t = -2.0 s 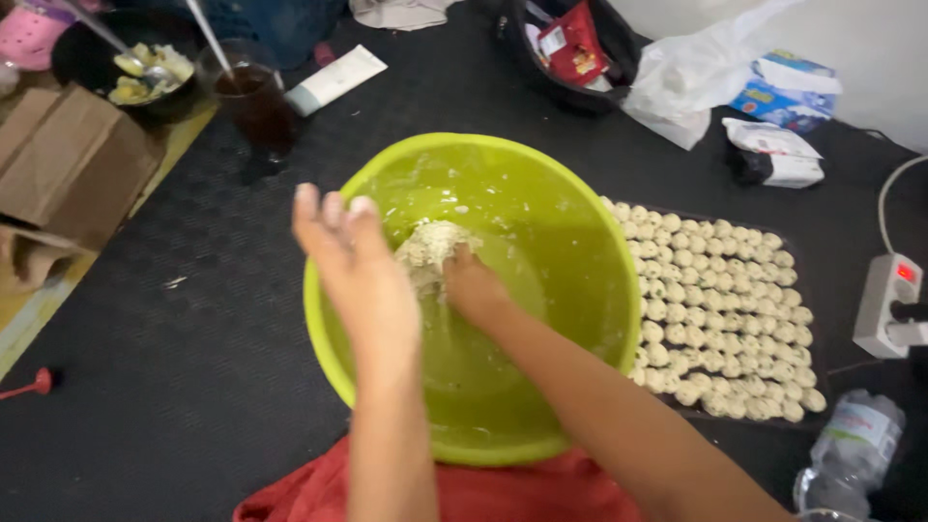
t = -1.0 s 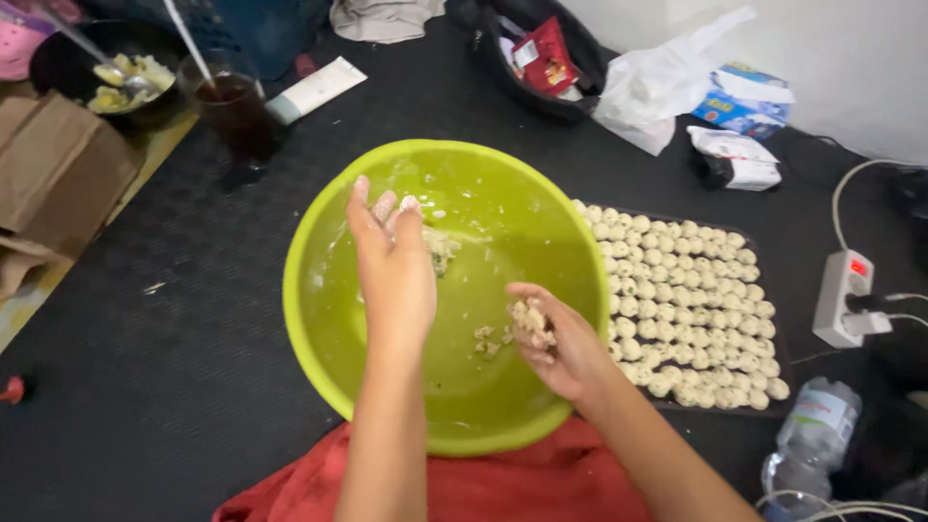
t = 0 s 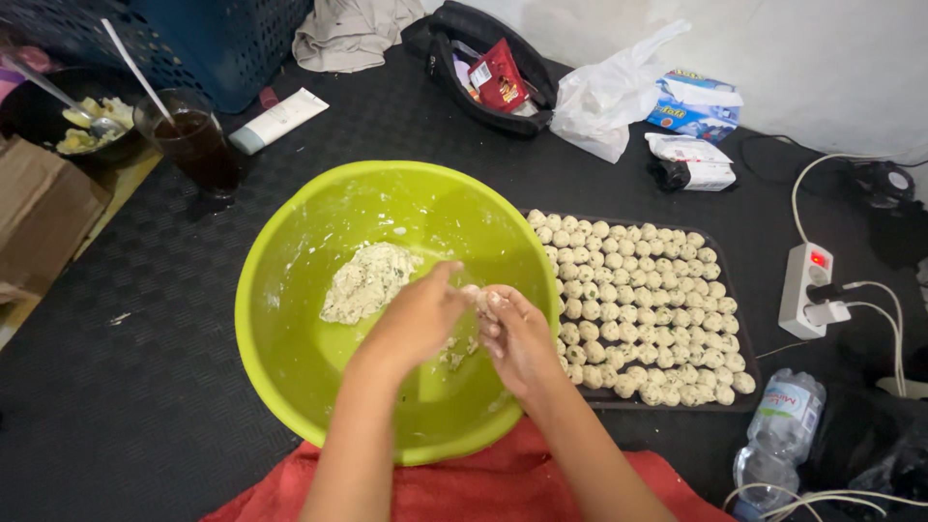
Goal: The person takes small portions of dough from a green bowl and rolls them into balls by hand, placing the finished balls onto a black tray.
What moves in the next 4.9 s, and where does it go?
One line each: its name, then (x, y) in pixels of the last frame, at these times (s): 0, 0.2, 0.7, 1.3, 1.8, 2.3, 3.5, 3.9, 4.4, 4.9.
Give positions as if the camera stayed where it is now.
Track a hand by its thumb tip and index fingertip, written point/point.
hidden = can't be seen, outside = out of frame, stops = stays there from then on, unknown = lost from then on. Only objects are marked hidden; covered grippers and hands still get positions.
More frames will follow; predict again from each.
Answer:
dough ball: (489, 309) (486, 312) (499, 316) (518, 322) (549, 311) hidden (500, 348) (547, 349) (614, 378) (595, 352)
left hand: (465, 294)/(457, 264) (483, 305)/(476, 292) (426, 274)/(430, 272) (515, 254)/(485, 211) (562, 312)/(519, 213) (519, 345)/(522, 240) (479, 300)/(431, 203) (576, 295)/(523, 219) (499, 242)/(445, 194) (310, 205)/(229, 186)
right hand: (493, 299)/(488, 298) (484, 307)/(476, 296) (491, 298)/(477, 284) (551, 285)/(501, 270) (666, 239)/(573, 185) (566, 283)/(524, 233) (549, 318)/(501, 266) (560, 319)/(528, 314) (601, 387)/(601, 363) (594, 369)/(597, 349)

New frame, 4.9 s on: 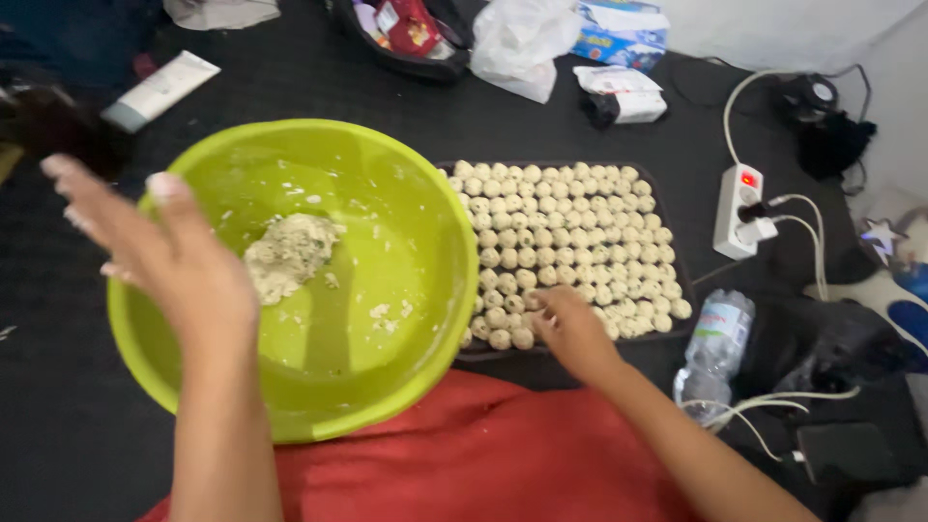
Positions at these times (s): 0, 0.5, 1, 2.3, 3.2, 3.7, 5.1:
dough ball: hidden hidden hidden (446, 252) (397, 283) hidden (366, 296)
left hand: (168, 181)/(61, 167) (109, 234)/(13, 237) (164, 221)/(103, 208) (225, 254)/(163, 254) (340, 239)/(307, 223) (314, 224)/(289, 203) (299, 223)/(207, 145)
right hand: (532, 318)/(533, 298) (321, 261)/(302, 222) (292, 272)/(300, 262) (437, 264)/(419, 239) (382, 288)/(377, 282) (417, 238)/(418, 279) (431, 266)/(356, 242)

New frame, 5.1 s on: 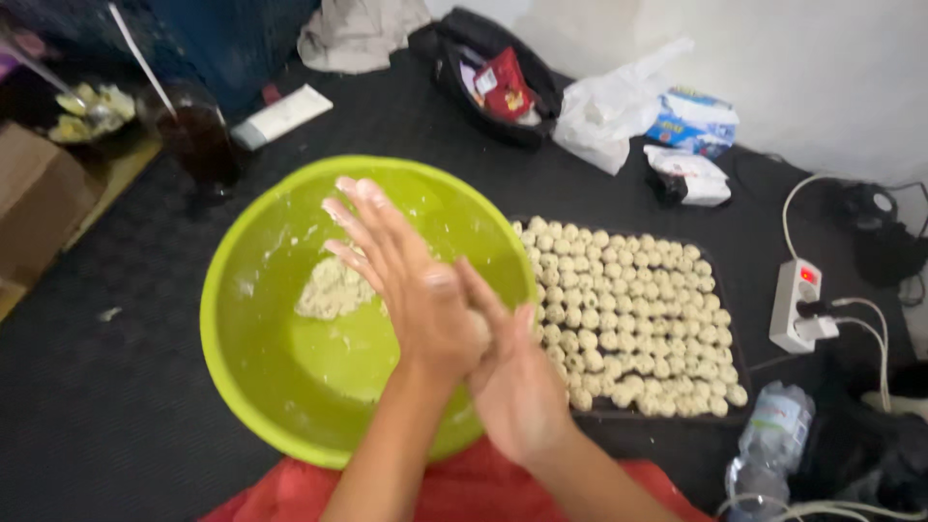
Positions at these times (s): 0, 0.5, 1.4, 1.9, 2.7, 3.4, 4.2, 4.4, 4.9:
dough ball: (478, 331) (501, 332) (481, 343) (536, 314) (502, 340) hidden hidden (637, 322) hidden
left hand: (453, 257)/(378, 179) (400, 254)/(381, 196) (442, 259)/(406, 195) (499, 298)/(475, 205) (449, 288)/(377, 187) (623, 345)/(588, 267) (598, 295)/(550, 225) (467, 228)/(424, 176) (295, 230)/(274, 215)
right hand: (535, 312)/(462, 279) (519, 285)/(489, 262) (560, 297)/(492, 250) (592, 250)/(542, 195) (527, 281)/(510, 306) (639, 358)/(595, 307) (639, 309)/(625, 337) (626, 331)/(629, 308) (616, 295)/(612, 287)

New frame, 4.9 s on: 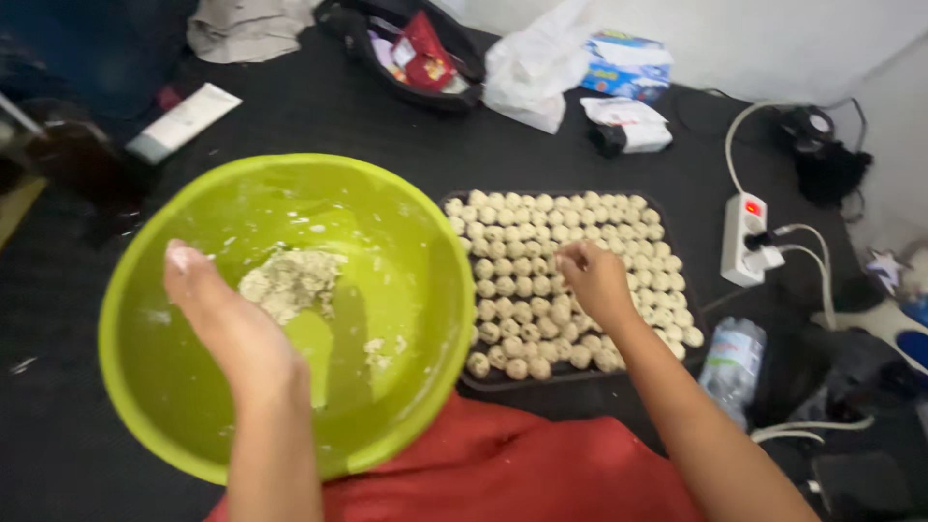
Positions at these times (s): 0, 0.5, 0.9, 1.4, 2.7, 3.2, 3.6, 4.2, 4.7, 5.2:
dough ball: hidden hidden hidden (381, 261) hidden hidden hidden (484, 374) (528, 318) hidden
left hand: (178, 255)/(162, 240) (158, 274)/(119, 267) (185, 269)/(146, 257) (338, 257)/(331, 231) (388, 298)/(354, 291) (536, 382)/(498, 232) (511, 354)/(494, 233) (463, 313)/(439, 222) (519, 345)/(486, 236) (535, 371)/(512, 254)
right hand: (563, 260)/(559, 252) (317, 293)/(324, 262) (328, 295)/(328, 291) (374, 281)/(371, 249) (488, 252)/(487, 308) (566, 374)/(529, 236) (565, 250)/(509, 241) (535, 328)/(477, 291) (577, 244)/(515, 203) (542, 293)/(508, 232)

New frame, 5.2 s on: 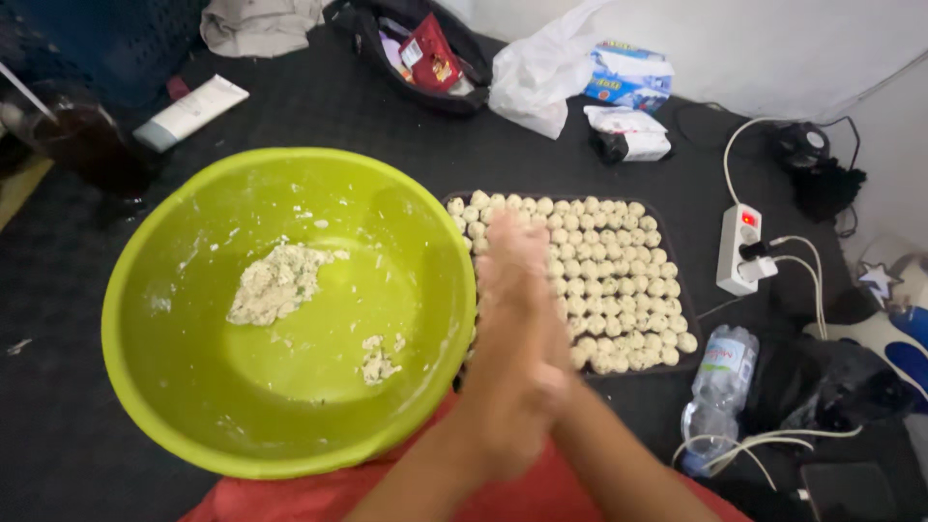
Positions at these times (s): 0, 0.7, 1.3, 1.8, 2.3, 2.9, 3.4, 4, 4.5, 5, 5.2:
dough ball: (377, 360) (377, 360) (377, 360) (377, 360) (377, 360) (338, 411) (365, 394) (424, 355) (435, 355) (445, 355) (447, 366)
left hand: (532, 370)/(513, 256) (504, 346)/(469, 251) (526, 303)/(480, 223) (397, 237)/(335, 187) (254, 239)/(162, 216) (260, 246)/(179, 223) (338, 242)/(292, 209) (378, 292)/(361, 201) (426, 325)/(402, 224) (386, 322)/(401, 228) (415, 295)/(389, 222)
right hand: (541, 296)/(509, 236) (536, 274)/(499, 240) (485, 319)/(444, 322) (516, 289)/(507, 263) (375, 361)/(362, 329) (342, 428)/(322, 431) (465, 268)/(462, 326) (470, 305)/(426, 257) (534, 243)/(470, 195) (473, 278)/(468, 207) (545, 345)/(495, 239)

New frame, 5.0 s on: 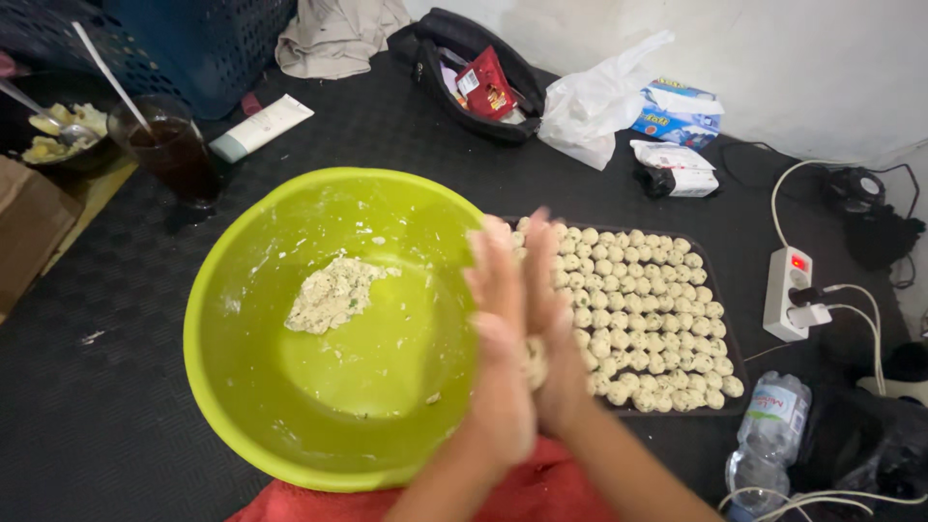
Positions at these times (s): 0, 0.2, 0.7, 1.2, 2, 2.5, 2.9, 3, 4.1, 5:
dough ball: (534, 362) (536, 373) hidden hidden (530, 345) (573, 339) (621, 317) (644, 309) hidden hidden
left hand: (485, 325)/(488, 237) (506, 302)/(474, 230) (603, 377)/(553, 261) (525, 300)/(516, 222) (537, 302)/(507, 223) (563, 286)/(497, 213) (500, 254)/(436, 203) (503, 254)/(435, 203) (245, 241)/(138, 233) (300, 248)/(226, 232)
right hand: (567, 291)/(550, 223) (640, 362)/(582, 256) (619, 297)/(591, 245) (555, 296)/(530, 261) (557, 319)/(541, 283) (601, 296)/(578, 313) (638, 299)/(626, 291) (670, 298)/(652, 294) (528, 218)/(522, 199) (323, 290)/(304, 288)

